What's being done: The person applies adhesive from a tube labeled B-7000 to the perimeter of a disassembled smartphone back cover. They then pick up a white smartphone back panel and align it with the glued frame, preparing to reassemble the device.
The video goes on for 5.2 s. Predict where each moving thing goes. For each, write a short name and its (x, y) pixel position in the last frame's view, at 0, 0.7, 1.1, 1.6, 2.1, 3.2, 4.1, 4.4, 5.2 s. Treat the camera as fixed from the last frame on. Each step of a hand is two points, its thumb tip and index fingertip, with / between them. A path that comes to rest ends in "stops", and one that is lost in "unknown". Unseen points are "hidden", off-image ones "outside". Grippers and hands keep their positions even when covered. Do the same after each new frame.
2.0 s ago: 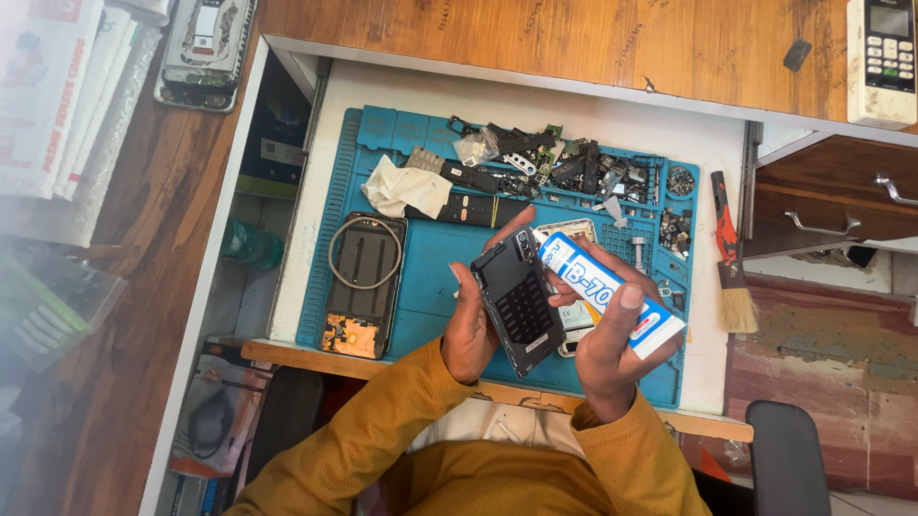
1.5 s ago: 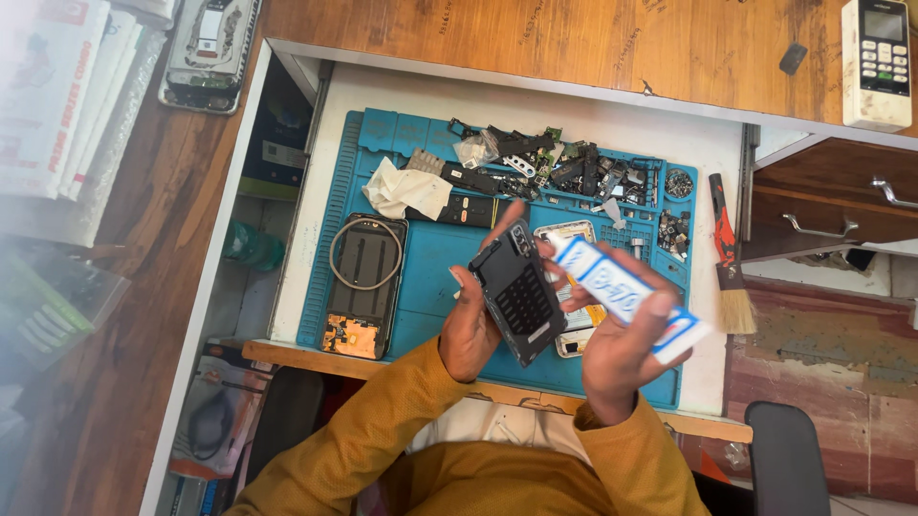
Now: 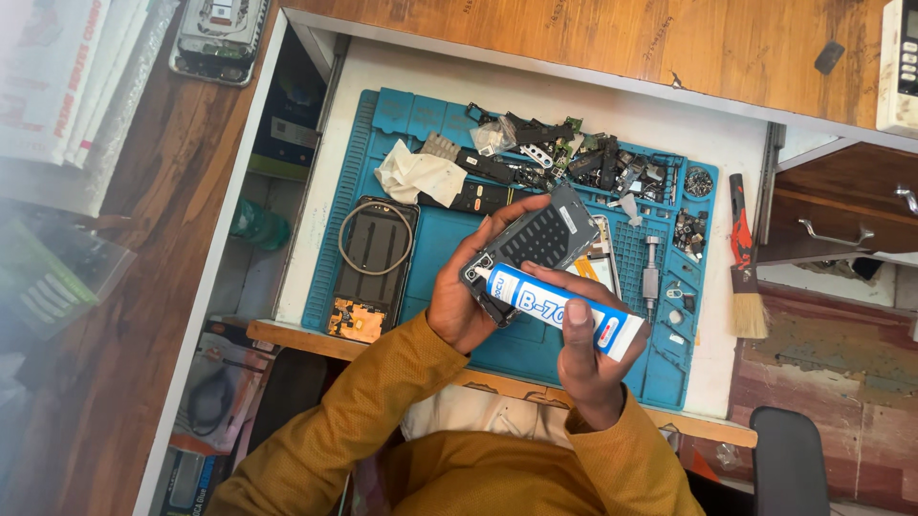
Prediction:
blue and white B-7000 glue tube: (559, 310) (559, 310) (559, 310) (555, 313) (569, 305) (577, 306) (593, 299) (599, 298) (607, 295)
right hand: (577, 302)/(548, 276) (571, 302)/(542, 282) (575, 299)/(546, 280) (572, 305)/(543, 280) (583, 295)/(554, 278) (595, 295)/(565, 267) (606, 291)/(579, 262) (612, 290)/(586, 260) (622, 287)/(597, 259)

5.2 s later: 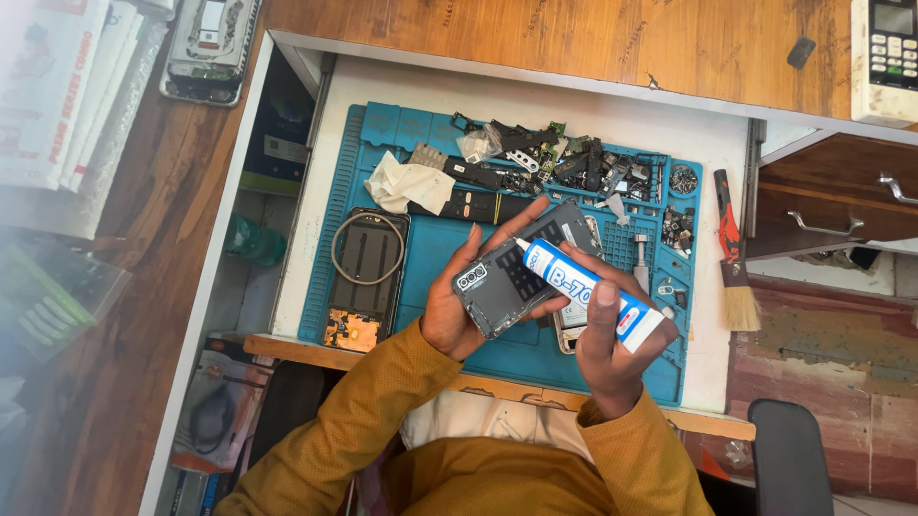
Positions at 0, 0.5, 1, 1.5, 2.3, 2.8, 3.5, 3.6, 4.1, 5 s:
blue and white B-7000 glue tube: (591, 292) (598, 290) (602, 288) (598, 292) (610, 290) (617, 288) (622, 288) (622, 288) (631, 286) (650, 282)
left hand: (470, 222)/(540, 201) (470, 220)/(540, 201) (467, 220)/(541, 204) (469, 221)/(542, 205) (471, 223)/(548, 208) (474, 223)/(550, 212) stops
right hand: (603, 283)/(580, 257) (608, 279)/(585, 254) (615, 281)/(590, 253) (611, 281)/(587, 255) (625, 279)/(601, 255) (633, 277)/(608, 255) (638, 277)/(614, 254) (640, 276)/(617, 254) (649, 275)/(624, 254) (667, 269)/(640, 251)

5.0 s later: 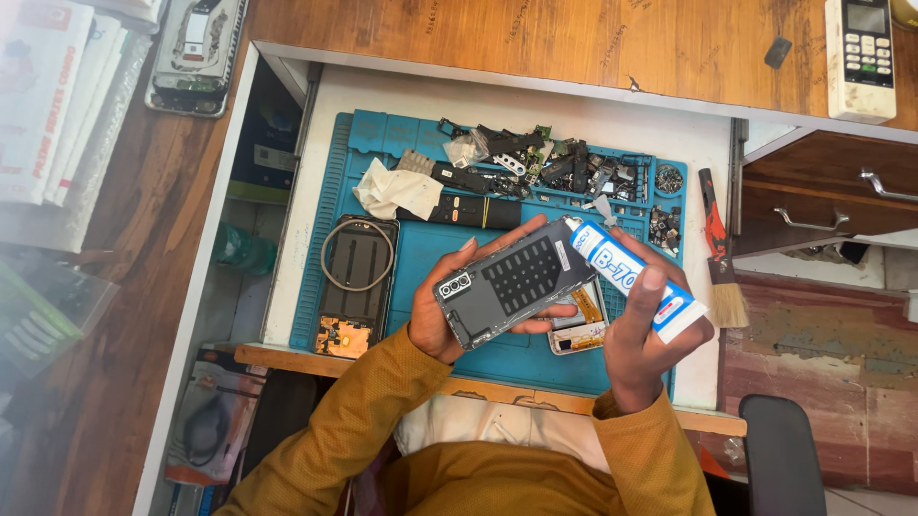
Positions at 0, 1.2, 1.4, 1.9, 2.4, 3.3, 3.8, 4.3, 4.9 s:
dark gray phone back cover: (514, 282) (518, 282) (510, 281) (496, 305) (499, 304) stops
blue and white B-7000 glue tube: (635, 280) (650, 282) (687, 281) (558, 300) (538, 301) (546, 303) (552, 303) (561, 299) (565, 297)
left hand: (466, 234)/(540, 217) (480, 250)/(540, 210) (501, 304)/(502, 190) (422, 234)/(510, 215) (424, 235)/(515, 214) (424, 236)/(516, 212) (429, 234)/(518, 212) stops
right hand: (651, 266)/(626, 248) (673, 274)/(647, 250) (728, 285)/(695, 253) (567, 299)/(552, 266) (544, 298)/(526, 267) (557, 297)/(539, 268) (560, 296)/(541, 267) (566, 290)/(548, 267) (573, 290)/(554, 264)

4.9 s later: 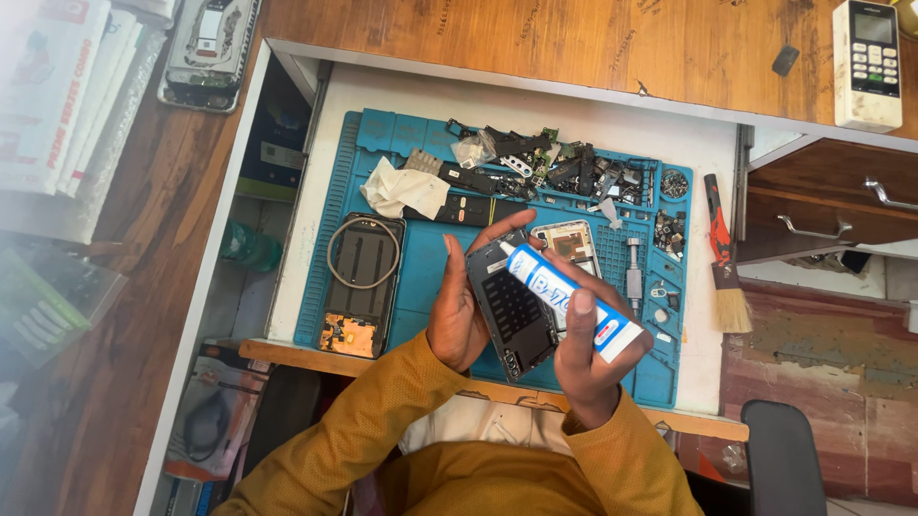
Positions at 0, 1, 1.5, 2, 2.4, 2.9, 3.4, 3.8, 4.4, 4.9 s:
dark gray phone back cover: (512, 304) (511, 303) (512, 303) (514, 304) (515, 305) (513, 305) (514, 286) (569, 279) (542, 323) (501, 261)
blue and white B-7000 glue tube: (571, 300) (577, 299) (584, 295) (588, 293) (590, 293) (591, 292) (650, 284) (682, 242) (665, 252) (541, 314)
left hand: (441, 233)/(526, 214) (441, 235)/(525, 211) (441, 232)/(529, 210) (441, 231)/(529, 208) (442, 232)/(530, 208) (439, 233)/(527, 208) (429, 237)/(486, 191) (453, 256)/(515, 203) (493, 280)/(578, 250) (455, 222)/(515, 197)
right hand: (579, 293)/(560, 266) (589, 288)/(570, 263) (593, 285)/(574, 258) (597, 283)/(579, 257) (599, 285)/(581, 258) (602, 283)/(584, 257) (692, 287)/(663, 255) (738, 257)/(676, 229) (731, 250)/(667, 221) (552, 312)/(532, 282)

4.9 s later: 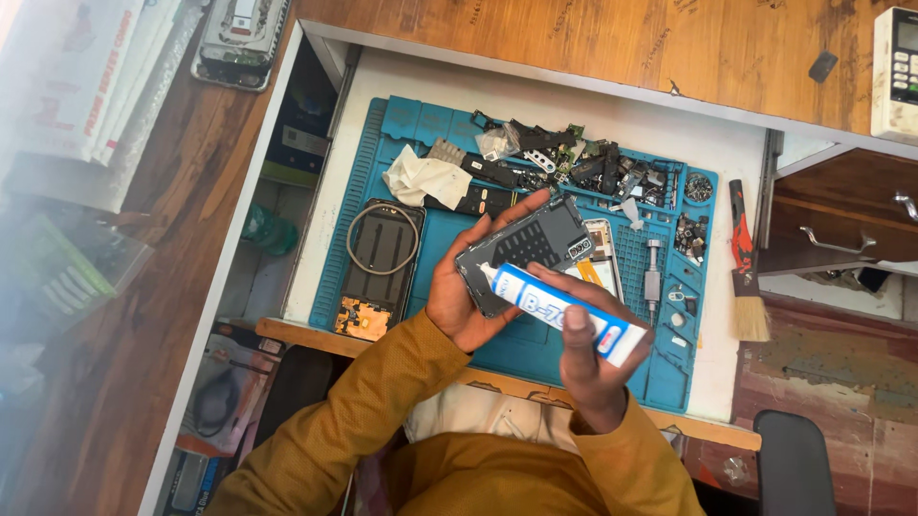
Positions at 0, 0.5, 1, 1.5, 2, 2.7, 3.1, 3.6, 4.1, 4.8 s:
blue and white B-7000 glue tube: (564, 311) (546, 309) (554, 311) (552, 313) (562, 308) (566, 305) (569, 303) (578, 300) (584, 298) (592, 296)
left hand: (482, 213)/(543, 192) (496, 224)/(553, 201) (497, 224)/(555, 203) (498, 224)/(557, 202) (497, 224)/(555, 200) (493, 221)/(552, 200) (493, 222)/(553, 202) (495, 219)/(557, 198) stops
right hand: (576, 309)/(555, 279) (550, 303)/(532, 276) (556, 304)/(539, 278) (559, 304)/(541, 280) (568, 298)/(550, 273) (573, 296)/(555, 270) (576, 296)/(559, 267) (585, 291)/(569, 263) (592, 291)/(574, 261) (602, 286)/(587, 258)

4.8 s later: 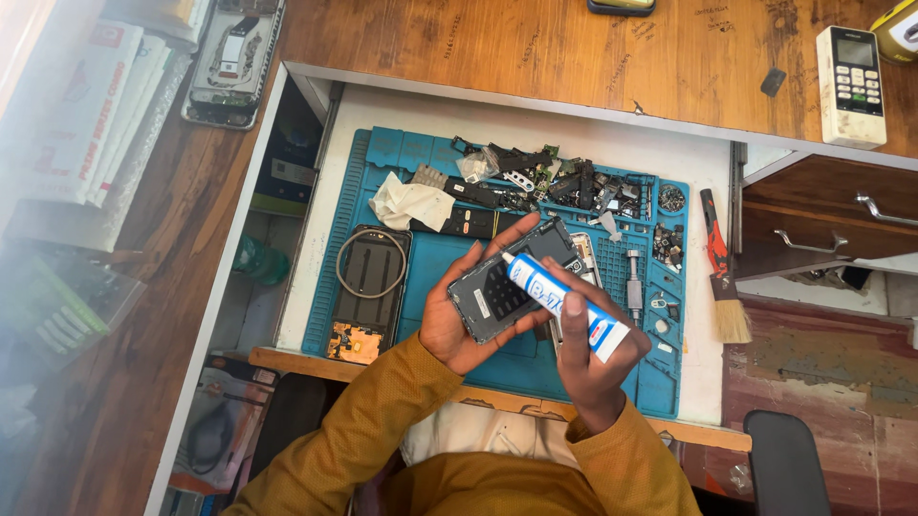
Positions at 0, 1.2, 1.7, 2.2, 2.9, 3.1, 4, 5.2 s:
blue and white B-7000 glue tube: (567, 304) (588, 299) (597, 297) (606, 295) (621, 292) (624, 293) (640, 292) (656, 298)
left hand: (474, 240)/(534, 218) (482, 241)/(541, 215) (479, 240)/(543, 218) (478, 240)/(545, 221) (478, 241)/(547, 225) stops
right hand: (573, 293)/(560, 268) (592, 287)/(585, 262) (602, 285)/(593, 260) (613, 285)/(603, 258) (630, 282)/(618, 258) (634, 279)/(618, 258) (651, 277)/(638, 253) (673, 286)/(649, 264)

